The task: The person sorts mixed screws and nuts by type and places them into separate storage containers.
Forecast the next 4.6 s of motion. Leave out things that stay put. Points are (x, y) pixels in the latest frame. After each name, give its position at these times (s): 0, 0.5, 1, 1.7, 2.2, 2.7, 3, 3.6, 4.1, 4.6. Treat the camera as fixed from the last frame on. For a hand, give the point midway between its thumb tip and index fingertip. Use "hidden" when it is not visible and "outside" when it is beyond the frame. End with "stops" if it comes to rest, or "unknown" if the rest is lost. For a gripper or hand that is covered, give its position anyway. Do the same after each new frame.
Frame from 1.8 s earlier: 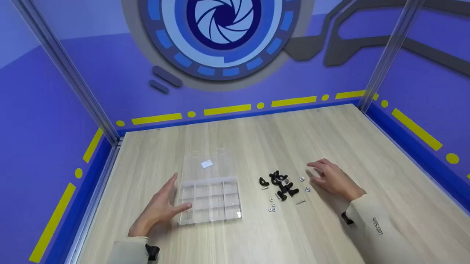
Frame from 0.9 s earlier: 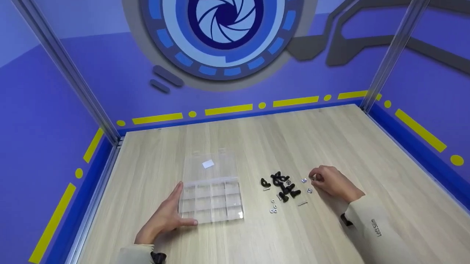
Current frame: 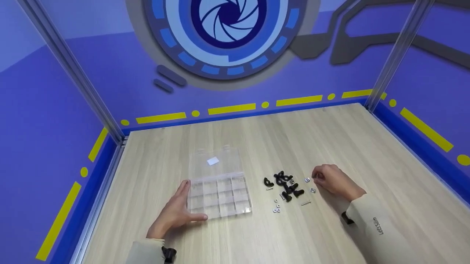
large silver nut: (316, 177) (303, 169) (280, 166) (249, 171) (229, 178) (218, 185) (214, 188) hidden hidden hidden
right hand: (316, 180) (304, 173) (279, 169) (250, 172) (231, 181) (220, 187) (217, 192) (215, 196) (216, 201) (218, 201)

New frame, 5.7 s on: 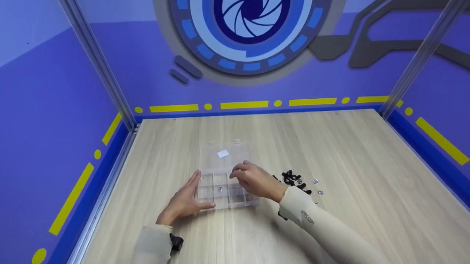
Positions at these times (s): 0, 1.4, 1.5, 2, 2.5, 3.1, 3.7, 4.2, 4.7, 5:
large silver nut: (315, 180) (316, 179) (316, 179) (315, 179) (315, 178) (308, 171) (288, 166) (270, 162) (255, 161) (243, 164)
right hand: (238, 180) (313, 182) (314, 182) (315, 183) (316, 181) (307, 175) (289, 169) (271, 164) (256, 164) (245, 169)

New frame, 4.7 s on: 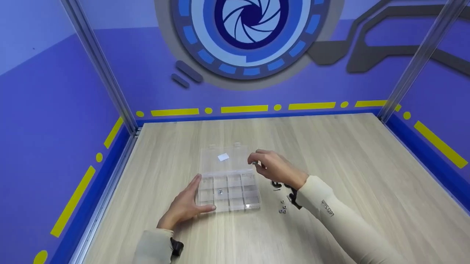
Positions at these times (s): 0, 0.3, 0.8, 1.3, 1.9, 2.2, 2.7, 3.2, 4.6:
large silver nut: (254, 164) (243, 167) (231, 173) (224, 180) (218, 186) (218, 190) stops
right hand: (255, 167) (245, 172) (232, 177) (225, 183) (220, 191) (219, 193) (222, 194) (223, 194) (279, 176)

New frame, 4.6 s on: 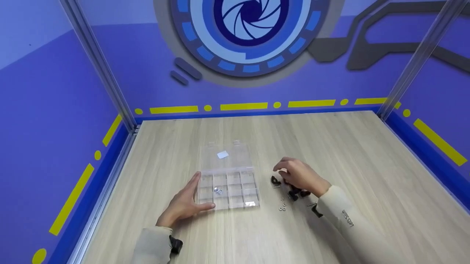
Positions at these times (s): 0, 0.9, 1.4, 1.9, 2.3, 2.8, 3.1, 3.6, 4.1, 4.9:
large silver nut: hidden (300, 179) (307, 179) (308, 179) (308, 178) (302, 172) (294, 167) (280, 164) (275, 165) (251, 165)
right hand: (279, 174) (300, 185) (308, 184) (309, 184) (310, 184) (303, 174) (295, 171) (281, 168) (276, 169) (252, 171)

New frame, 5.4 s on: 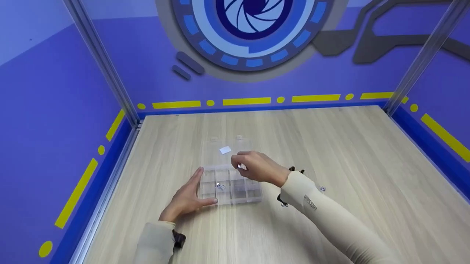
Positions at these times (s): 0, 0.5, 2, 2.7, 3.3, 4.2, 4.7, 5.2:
large silver nut: (239, 166) (228, 174) (223, 183) stops
right hand: (240, 172) (229, 178) (229, 188) (226, 187) (233, 179) (292, 173) (313, 184) (323, 188)

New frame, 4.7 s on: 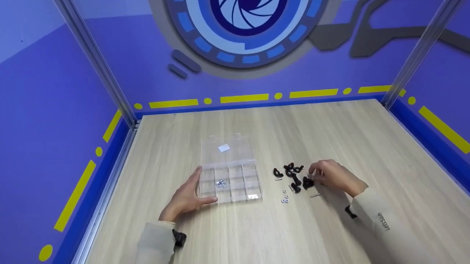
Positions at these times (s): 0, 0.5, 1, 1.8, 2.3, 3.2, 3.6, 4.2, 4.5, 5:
large silver nut: (322, 183) (322, 182) (324, 182) (321, 176) (312, 170) (269, 159) (250, 163) (229, 169) (224, 176) (223, 181)
right hand: (312, 180) (322, 183) (327, 185) (324, 181) (314, 174) (271, 163) (252, 166) (230, 173) (227, 178) (228, 182)

